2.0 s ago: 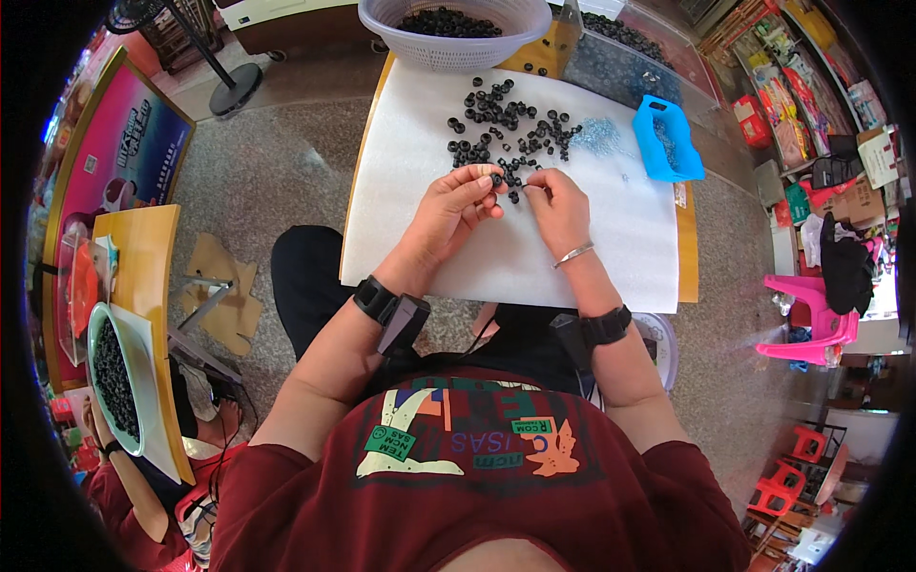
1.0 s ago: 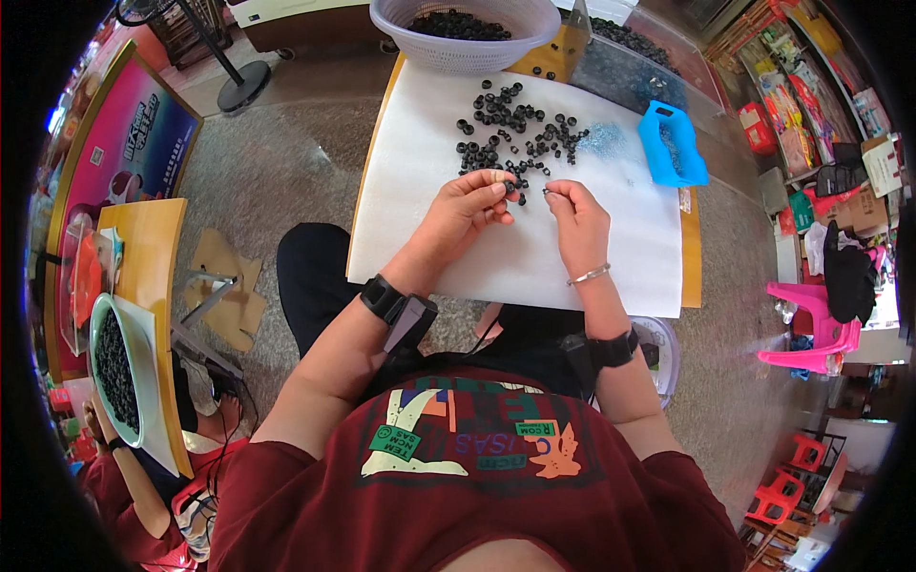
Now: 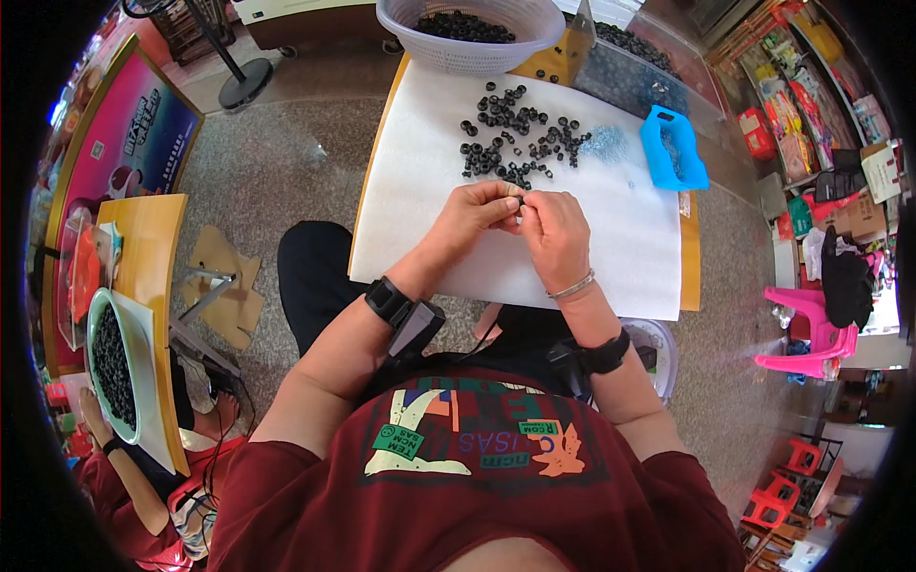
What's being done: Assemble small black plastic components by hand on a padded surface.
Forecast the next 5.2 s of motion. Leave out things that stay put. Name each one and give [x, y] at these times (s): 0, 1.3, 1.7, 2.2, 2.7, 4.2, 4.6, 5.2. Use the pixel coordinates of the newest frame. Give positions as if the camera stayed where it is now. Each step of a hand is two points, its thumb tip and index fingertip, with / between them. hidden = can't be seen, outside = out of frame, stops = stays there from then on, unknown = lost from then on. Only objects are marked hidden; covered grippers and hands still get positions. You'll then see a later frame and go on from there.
left hand: [514, 200]/[523, 196] [516, 204]/[529, 201] [521, 214]/[533, 210] [538, 245]/[545, 242] [539, 236]/[543, 239] [523, 205]/[529, 203] stops
right hand: [529, 208]/[529, 199] [527, 211]/[524, 195] [624, 60]/[628, 57] [534, 173]/[532, 164] [509, 172]/[514, 166] [540, 211]/[542, 209] [540, 216]/[542, 208] [560, 207]/[563, 197]

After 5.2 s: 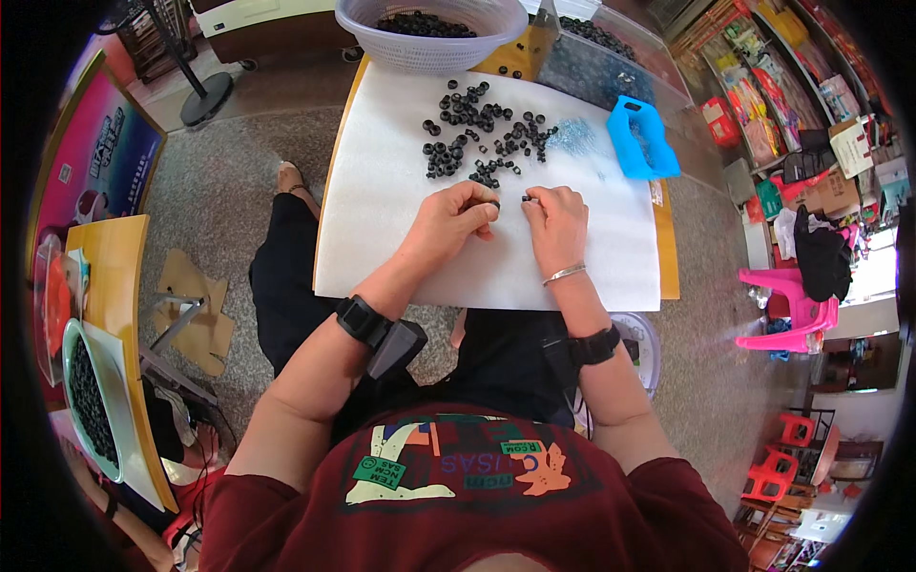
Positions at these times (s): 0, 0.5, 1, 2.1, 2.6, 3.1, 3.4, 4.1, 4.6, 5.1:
black plastic ring: [495, 204] [498, 208] [490, 193] [488, 195] [490, 196] [491, 197] [492, 202] [490, 202] [489, 198] [619, 24]
small black plastic plug: [527, 199] [529, 198] [529, 198] [529, 198] [508, 194] [499, 197] hidden hidden hidden hidden
right hand: [530, 204]/[533, 194] [535, 166]/[537, 160] [521, 198]/[516, 195] [547, 203]/[546, 191] [513, 201]/[511, 193] [501, 204]/[505, 196] [501, 207]/[505, 200] [502, 221]/[500, 207] [502, 218]/[497, 201] [619, 28]/[629, 22]

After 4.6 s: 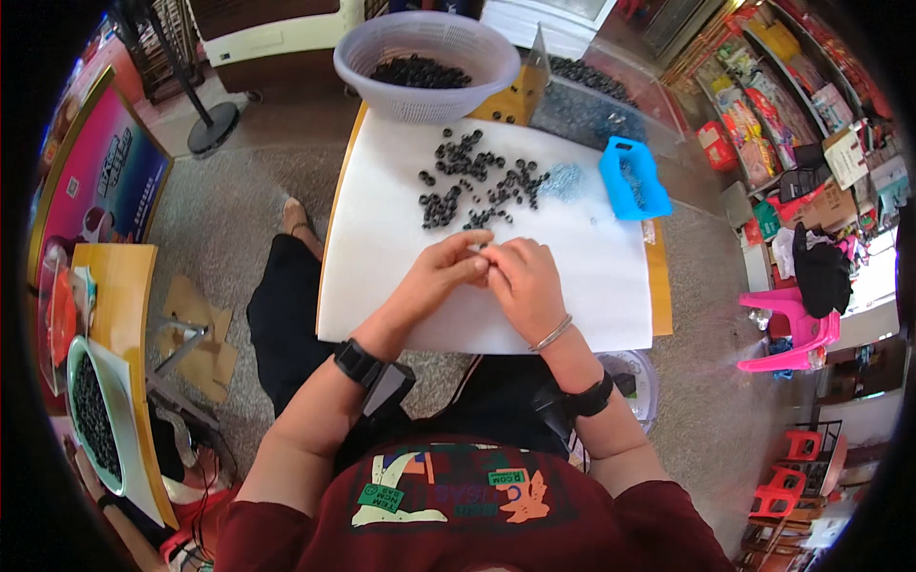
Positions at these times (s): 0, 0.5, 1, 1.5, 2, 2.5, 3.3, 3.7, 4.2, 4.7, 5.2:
black plastic ring: [482, 249] [610, 64] hidden hidden hidden hidden hidden hidden hidden hidden hidden
left hand: [484, 260]/[493, 243] [491, 266]/[500, 258] [488, 267]/[497, 260] [466, 237]/[477, 235] [469, 252]/[472, 241] [469, 251]/[475, 240] [472, 253]/[479, 245] [469, 252]/[477, 245] [464, 247]/[473, 239] [472, 248]/[480, 241] [477, 253]/[484, 244]
right hand: [495, 268]/[490, 252] [610, 68]/[620, 62] [474, 195]/[464, 184] [483, 248]/[480, 229] [562, 243]/[567, 234] [583, 228]/[586, 221] [567, 231]/[564, 223] [620, 266]/[623, 258] [501, 379]/[504, 354] [491, 385]/[489, 382] [514, 380]/[504, 378]

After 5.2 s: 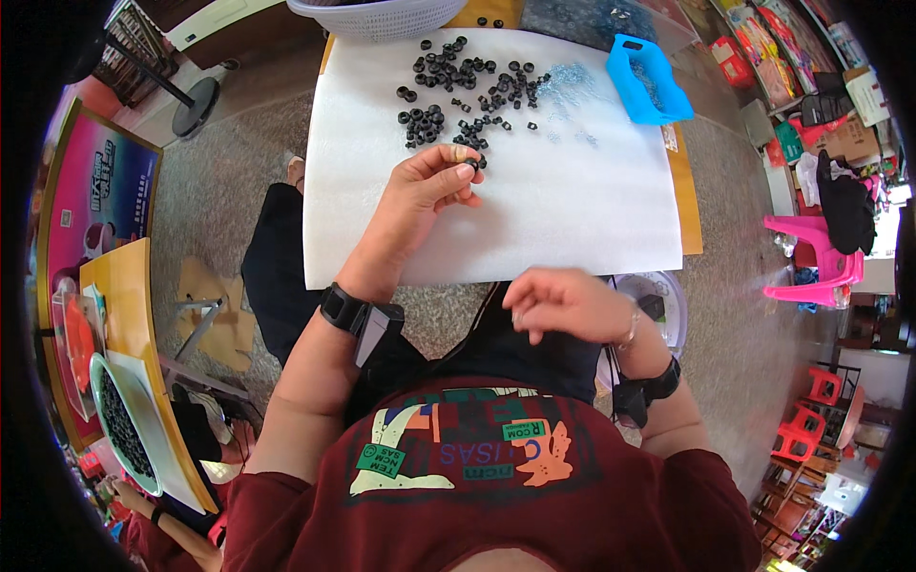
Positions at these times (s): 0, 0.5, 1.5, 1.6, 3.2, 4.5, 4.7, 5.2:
black plastic ring: [472, 166] [473, 165] [453, 151] [454, 151] [463, 153] [468, 155] [470, 156] [474, 160]
left hand: [469, 167]/[477, 156] [468, 164]/[477, 161] [443, 150]/[460, 146] [443, 150]/[459, 146] [452, 153]/[466, 147] [460, 156]/[471, 151] [463, 157]/[474, 153] [470, 160]/[484, 160]
right hand: [526, 312]/[515, 309] [485, 168]/[482, 163] [506, 156]/[509, 153] [507, 160]/[510, 158] [499, 153]/[488, 137] [484, 159]/[475, 143] [488, 161]/[477, 145] [489, 165]/[480, 153]

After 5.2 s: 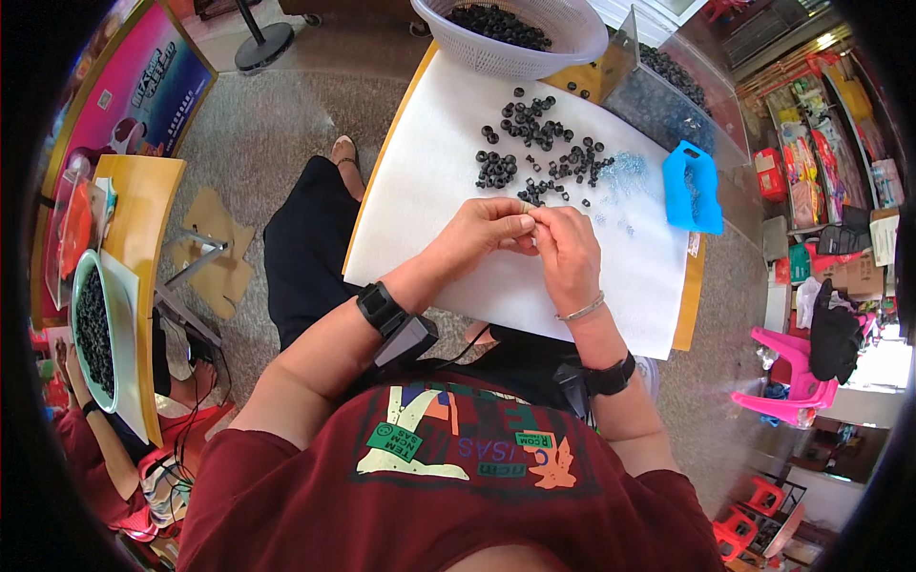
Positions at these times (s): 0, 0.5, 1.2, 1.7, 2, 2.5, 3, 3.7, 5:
black plastic ring: [531, 217] [533, 221] hidden hidden hidden [552, 193] hidden hidden hidden
black plastic ring: hidden hidden hidden hidden hidden hidden hidden [543, 149] [518, 201]
left hand: [527, 215]/[537, 218] [524, 215]/[539, 216] [527, 217]/[540, 219] [515, 213]/[531, 215] [514, 211]/[528, 216] [521, 224]/[536, 216] [517, 218]/[534, 216] [520, 218]/[534, 216] [515, 202]/[522, 194]
right hand: [542, 226]/[539, 214] [543, 228]/[541, 209] [538, 230]/[532, 216] [541, 235]/[538, 218] [542, 231]/[541, 215] [560, 205]/[561, 192] [655, 88]/[658, 76] [549, 155]/[552, 151] [566, 222]/[570, 217]

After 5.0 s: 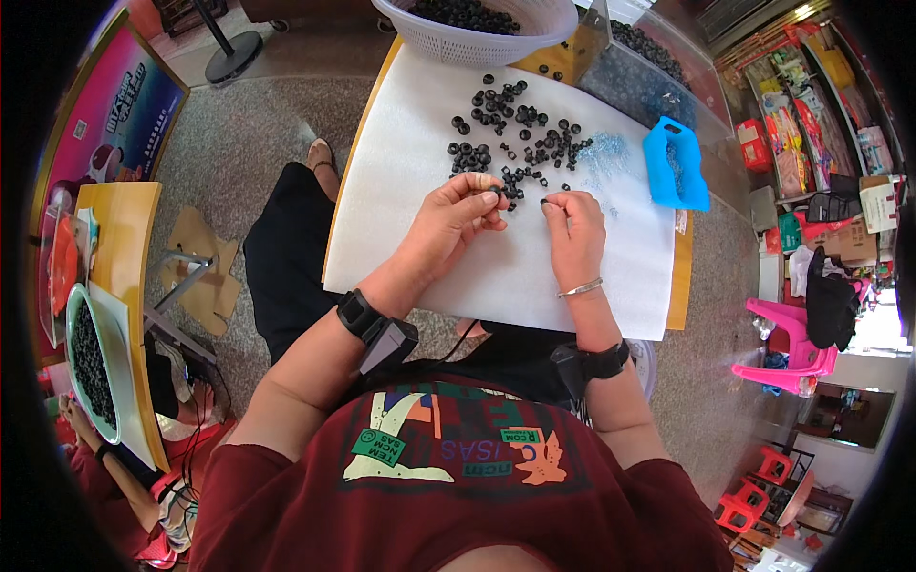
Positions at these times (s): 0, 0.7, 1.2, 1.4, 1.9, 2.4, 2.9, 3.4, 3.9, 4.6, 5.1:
black plastic ring: [495, 192] [499, 202] [501, 206] [505, 206] [502, 203] [498, 197] [497, 196] [503, 201] [509, 205] [519, 210] hidden
small black plastic plug: [544, 203] [541, 205] [541, 205] [541, 205] [541, 205] [541, 205] [541, 205] [544, 203] [515, 204] hidden hidden
left hand: [491, 194]/[499, 185] [492, 203]/[504, 192] [493, 204]/[505, 198] [494, 201]/[507, 197] [495, 201]/[508, 195] [490, 194]/[499, 190] [489, 193]/[500, 187] [495, 198]/[508, 192] [501, 205]/[512, 202] [514, 211]/[524, 210] [524, 224]/[531, 227]
right hand: [547, 209]/[551, 204] [584, 207]/[591, 198] [579, 212]/[585, 202] [571, 209]/[578, 202] [514, 219]/[516, 205] [499, 235]/[505, 201] [576, 206]/[579, 194] [545, 211]/[547, 198] [520, 211]/[518, 196] [527, 222]/[526, 210] [533, 233]/[533, 227]

